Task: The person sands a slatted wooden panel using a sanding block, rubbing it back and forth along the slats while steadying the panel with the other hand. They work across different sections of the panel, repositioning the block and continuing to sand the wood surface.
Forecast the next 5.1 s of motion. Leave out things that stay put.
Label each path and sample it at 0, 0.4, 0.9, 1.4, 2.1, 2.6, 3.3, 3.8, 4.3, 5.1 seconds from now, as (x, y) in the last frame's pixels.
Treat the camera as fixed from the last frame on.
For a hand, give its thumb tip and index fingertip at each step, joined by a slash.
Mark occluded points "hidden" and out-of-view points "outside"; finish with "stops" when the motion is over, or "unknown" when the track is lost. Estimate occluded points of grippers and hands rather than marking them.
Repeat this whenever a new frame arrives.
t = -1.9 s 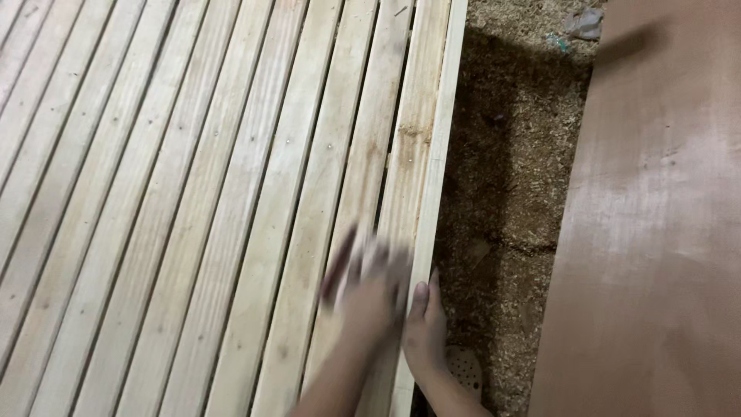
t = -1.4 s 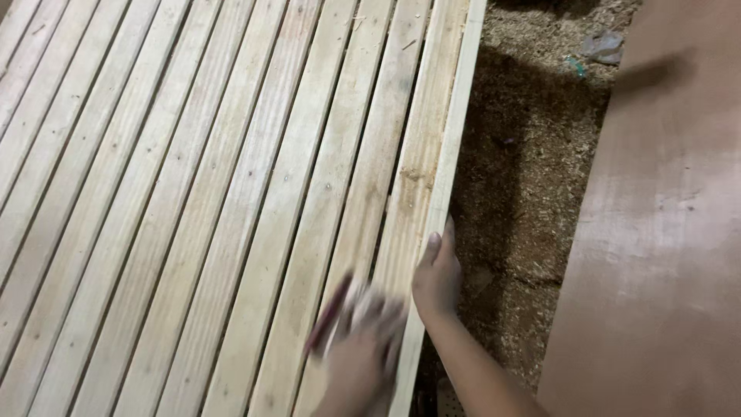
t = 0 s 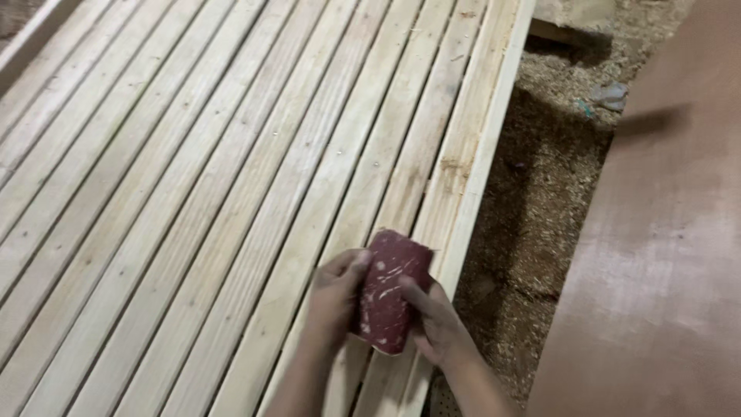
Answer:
folded maroon sandpaper with printed backing: (389, 291) (451, 180) (440, 277) (433, 300) (452, 208) (454, 204) (440, 253) (432, 282) (405, 354) (394, 381)
left hand: (361, 257)/(372, 261) (322, 259)/(312, 249) (324, 264)/(313, 256) (324, 266)/(313, 259) (324, 270)/(314, 260) (326, 268)/(314, 258) (329, 260)/(317, 254) (331, 263)/(319, 255) (339, 297)/(328, 282) (320, 306)/(330, 311)
right hand: (412, 281)/(393, 263) (456, 205)/(439, 172) (409, 289)/(421, 246) (385, 297)/(405, 264) (407, 209)/(427, 191) (409, 197)/(426, 188) (390, 258)/(412, 254) (392, 286)/(392, 300) (359, 366)/(377, 352) (382, 367)/(385, 365)

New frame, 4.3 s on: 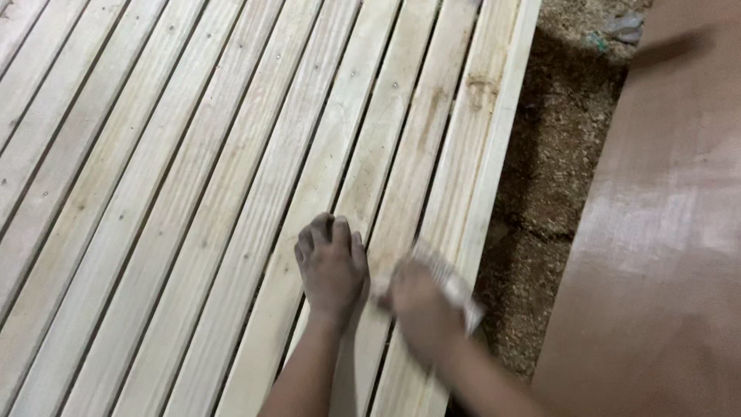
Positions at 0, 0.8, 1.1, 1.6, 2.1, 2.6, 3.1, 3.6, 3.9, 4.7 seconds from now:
folded maroon sandpaper with printed backing: (431, 291) (424, 315) (419, 316) (322, 317) (421, 312) (452, 207) (429, 296) (456, 283) (454, 300) (456, 285)
left hand: (358, 237)/(345, 223) (339, 247)/(349, 254) (377, 301)/(387, 296) (370, 315)/(367, 295) (395, 283)/(401, 272) (340, 233)/(336, 227) stops
right hand: (384, 306)/(401, 291) (411, 301)/(412, 302) (432, 270)/(425, 275) (434, 230)/(437, 222) (441, 274)/(411, 240) (411, 221)/(426, 189) (380, 278)/(405, 271) (411, 257)/(411, 268) (414, 282)/(417, 288) (411, 262)/(411, 270)

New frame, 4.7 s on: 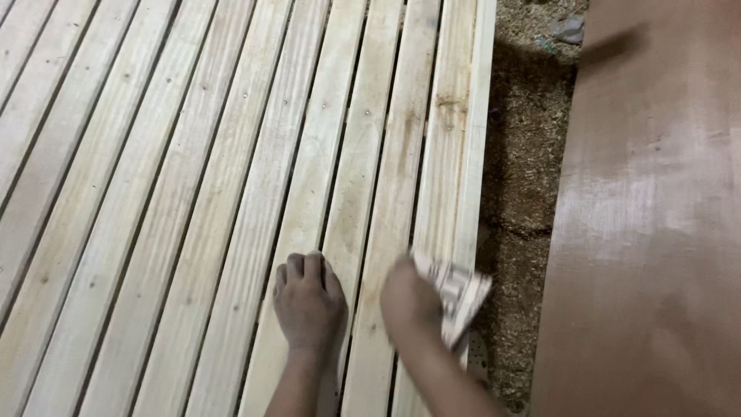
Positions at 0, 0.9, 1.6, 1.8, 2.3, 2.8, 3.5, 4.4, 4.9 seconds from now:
folded maroon sandpaper with printed backing: (447, 298) (448, 229) (438, 236) (449, 199) (447, 169) (452, 151) (448, 232) (457, 145) (466, 91)
left hand: (326, 266)/(320, 262) (325, 268)/(320, 263) (327, 251)/(315, 250) (340, 176)/(330, 180) (334, 165)/(328, 178) (336, 168)/(330, 183) (335, 174)/(330, 187) (389, 72)/(374, 71) (388, 77)/(374, 78)
right hand: (400, 281)/(401, 289) (405, 216)/(407, 220) (405, 209)/(406, 216) (408, 169)/(409, 175) (412, 154)/(401, 182) (411, 148)/(411, 157) (405, 212)/(410, 208) (416, 115)/(416, 134) (432, 78)/(419, 106)

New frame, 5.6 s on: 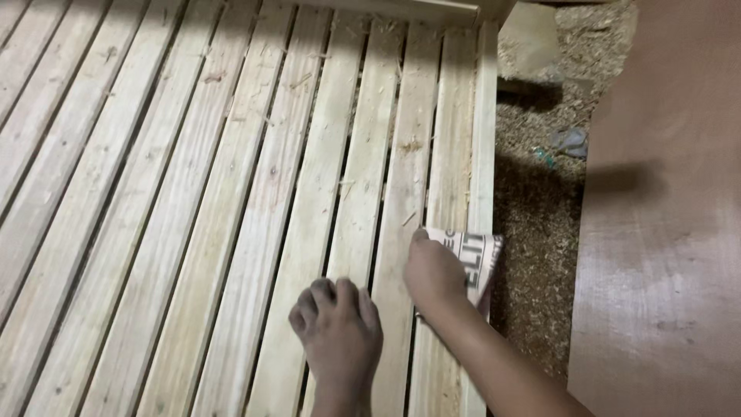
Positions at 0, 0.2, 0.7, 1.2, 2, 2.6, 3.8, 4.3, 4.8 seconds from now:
folded maroon sandpaper with printed backing: (460, 268) (463, 210) (455, 339) (440, 366) outside outside outside outside outside
left hand: (364, 295)/(349, 290) (363, 297)/(347, 292) (362, 295)/(346, 292) (359, 294)/(343, 288) (350, 299)/(338, 287) outside/(301, 416) outside outside outside
right hand: (421, 247)/(424, 245) (419, 190)/(417, 192) (403, 310)/(405, 308) (396, 338)/(402, 326) outside/(396, 414) outside/(399, 413) outside outside outside

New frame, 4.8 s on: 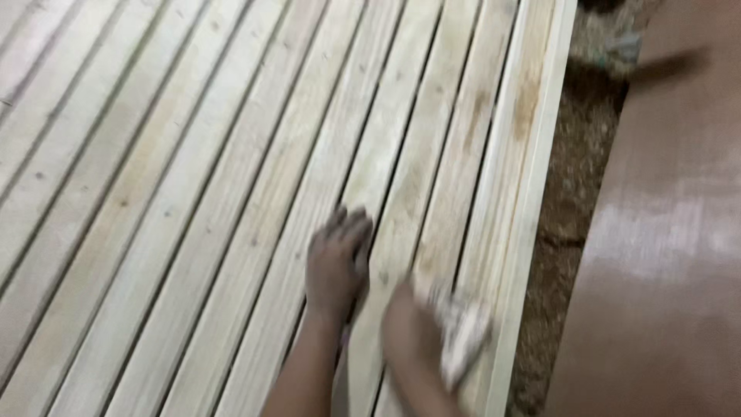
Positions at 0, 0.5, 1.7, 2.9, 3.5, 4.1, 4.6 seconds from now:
folded maroon sandpaper with printed backing: (447, 330) (447, 292) (455, 284) (457, 279) (474, 187) (478, 188) (477, 208)
left hand: (364, 238)/(368, 222) (355, 257)/(358, 237) (360, 266)/(360, 245) (360, 265)/(358, 247) (359, 266)/(356, 249) (361, 269)/(360, 250) (362, 267)/(362, 247)
right hand: (401, 293)/(399, 306) (404, 265)/(393, 295) (410, 259)/(412, 254) (417, 240)/(416, 251) (436, 157)/(436, 162) (441, 157)/(445, 160) (433, 167)/(427, 201)

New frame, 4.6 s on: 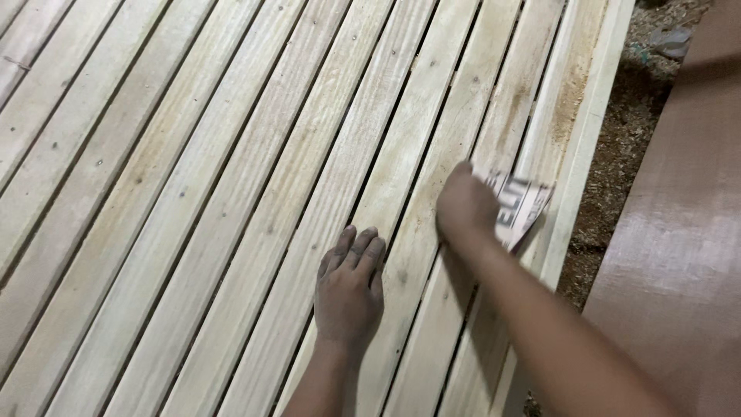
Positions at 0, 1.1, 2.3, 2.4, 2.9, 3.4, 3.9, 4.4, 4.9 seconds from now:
folded maroon sandpaper with printed backing: (504, 208) (437, 353) (422, 373) (421, 374) (428, 369) (422, 363) (376, 352) (350, 343) (364, 329)
left hand: (378, 262)/(380, 241) (360, 304)/(363, 271) (399, 354)/(395, 345) (401, 352)/(397, 339) (388, 351)/(391, 330) (383, 343)/(383, 321) (443, 353)/(427, 326) (400, 339)/(397, 311) (413, 318)/(408, 294)
right hand: (461, 161)/(450, 196) (384, 328)/(397, 310) (441, 284)/(442, 326) (440, 285)/(443, 327) (464, 279)/(477, 293) (439, 308)/(444, 323) (413, 312)/(414, 314) (449, 274)/(443, 271) (488, 239)/(494, 219)

